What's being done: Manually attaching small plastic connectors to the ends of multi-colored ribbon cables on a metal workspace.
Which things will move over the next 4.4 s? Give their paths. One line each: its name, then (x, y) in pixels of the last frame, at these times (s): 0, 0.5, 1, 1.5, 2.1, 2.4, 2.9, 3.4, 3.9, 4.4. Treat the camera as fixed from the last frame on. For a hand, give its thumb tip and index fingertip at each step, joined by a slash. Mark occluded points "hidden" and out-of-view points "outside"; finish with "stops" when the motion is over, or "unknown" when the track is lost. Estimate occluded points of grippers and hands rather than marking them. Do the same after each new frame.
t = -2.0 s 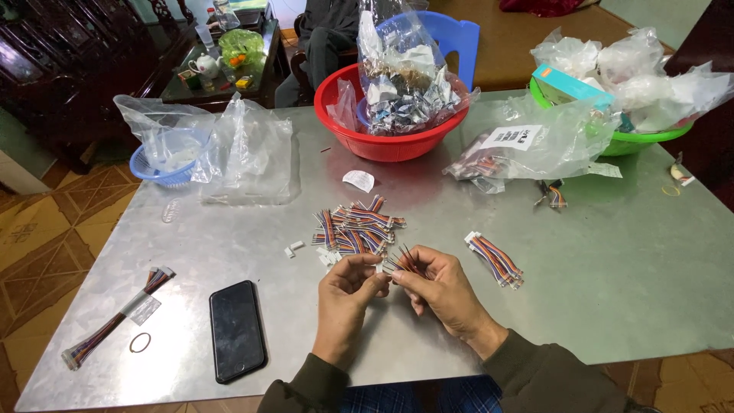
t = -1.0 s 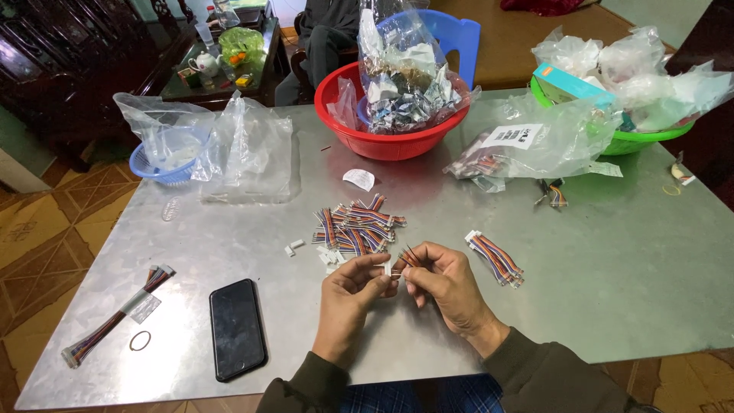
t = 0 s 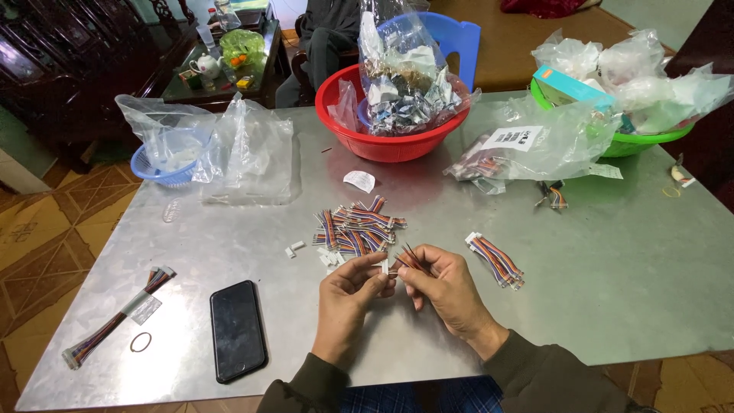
left hand: (385, 276)/(385, 256) (384, 275)/(383, 254) (383, 274)/(382, 254) (385, 276)/(384, 257) (385, 276)/(384, 258) (385, 273)/(380, 260) (383, 272)/(380, 261) (385, 269)/(383, 269) (387, 271)/(387, 272) (391, 275)/(390, 271)

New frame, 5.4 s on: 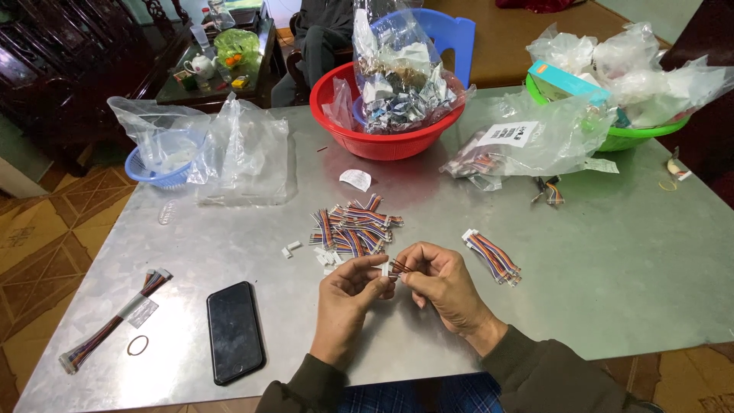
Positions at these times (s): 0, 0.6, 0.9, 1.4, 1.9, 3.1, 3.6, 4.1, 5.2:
left hand: (388, 277)/(386, 258) (388, 277)/(386, 258) (388, 277)/(386, 258) (386, 276)/(385, 258) (386, 275)/(384, 257) (384, 274)/(383, 257) (384, 274)/(380, 263) (380, 273)/(376, 263) (384, 270)/(383, 273)
right hand: (401, 276)/(409, 278) (401, 277)/(407, 279) (399, 277)/(407, 279) (397, 273)/(398, 275) (396, 269)/(393, 271) (393, 270)/(395, 277) (390, 272)/(394, 280) (393, 265)/(392, 276) (393, 274)/(399, 275)

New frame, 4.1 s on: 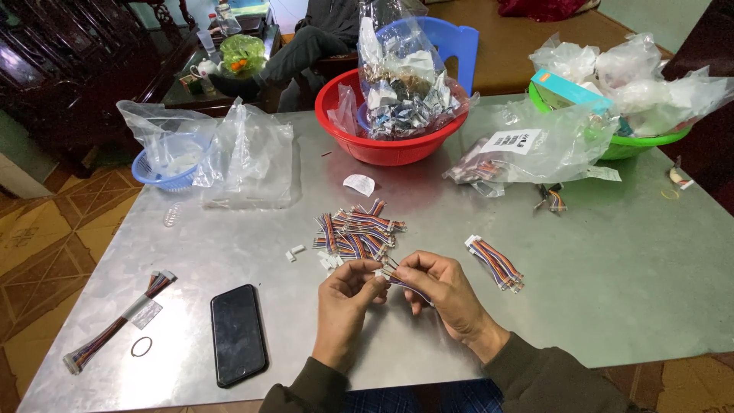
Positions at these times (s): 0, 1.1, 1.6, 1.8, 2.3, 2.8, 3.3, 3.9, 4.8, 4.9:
multi-colored ribbon cable: (406, 285) (409, 271) (409, 270) (408, 269) (407, 270) stops
left hand: (384, 277)/(380, 268) (387, 275)/(386, 277) (395, 288)/(390, 270) (395, 285)/(388, 266) (394, 284)/(389, 264) (393, 283)/(388, 264) (393, 283)/(388, 263) (385, 279)/(386, 263) stops
right hand: (397, 270)/(396, 281) (397, 279)/(402, 280) (403, 277)/(408, 278) (404, 279)/(410, 279) (403, 280)/(412, 279) (403, 281)/(413, 280) (400, 276)/(403, 278) (398, 275)/(400, 277) (396, 278)/(403, 286) (397, 278)/(405, 285)

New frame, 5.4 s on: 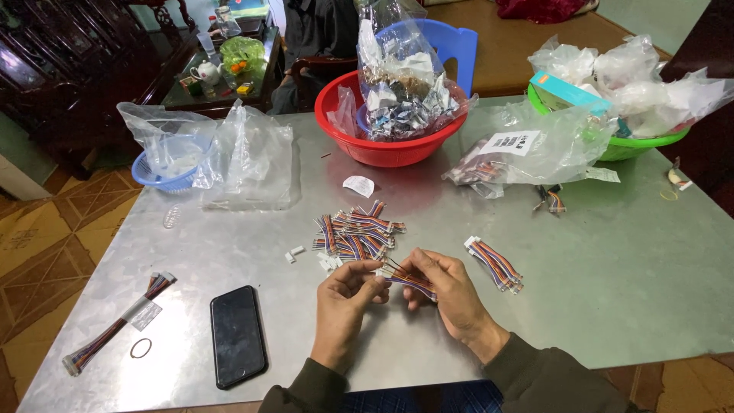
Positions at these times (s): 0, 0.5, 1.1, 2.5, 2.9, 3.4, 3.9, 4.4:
right hand: (414, 251)/(401, 276) (392, 282)/(394, 284) (394, 279)/(396, 283) (402, 281)/(408, 283) (399, 280)/(403, 280) stops

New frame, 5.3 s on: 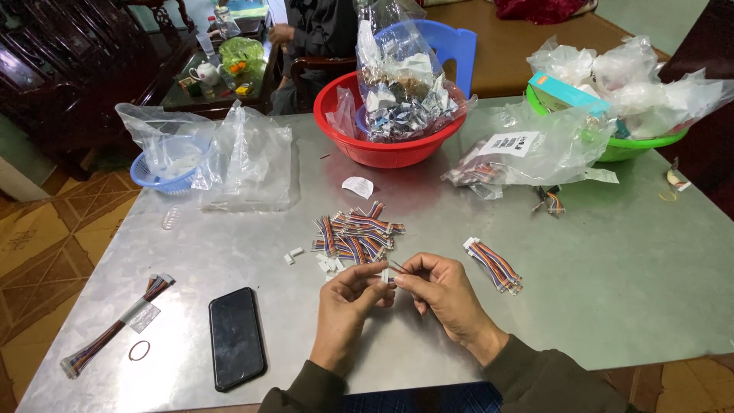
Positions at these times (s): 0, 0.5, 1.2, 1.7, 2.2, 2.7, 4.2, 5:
multi-colored ribbon cable: (399, 271) (398, 273) (407, 285) (403, 285) (400, 277) (400, 277) (394, 270) (393, 271)

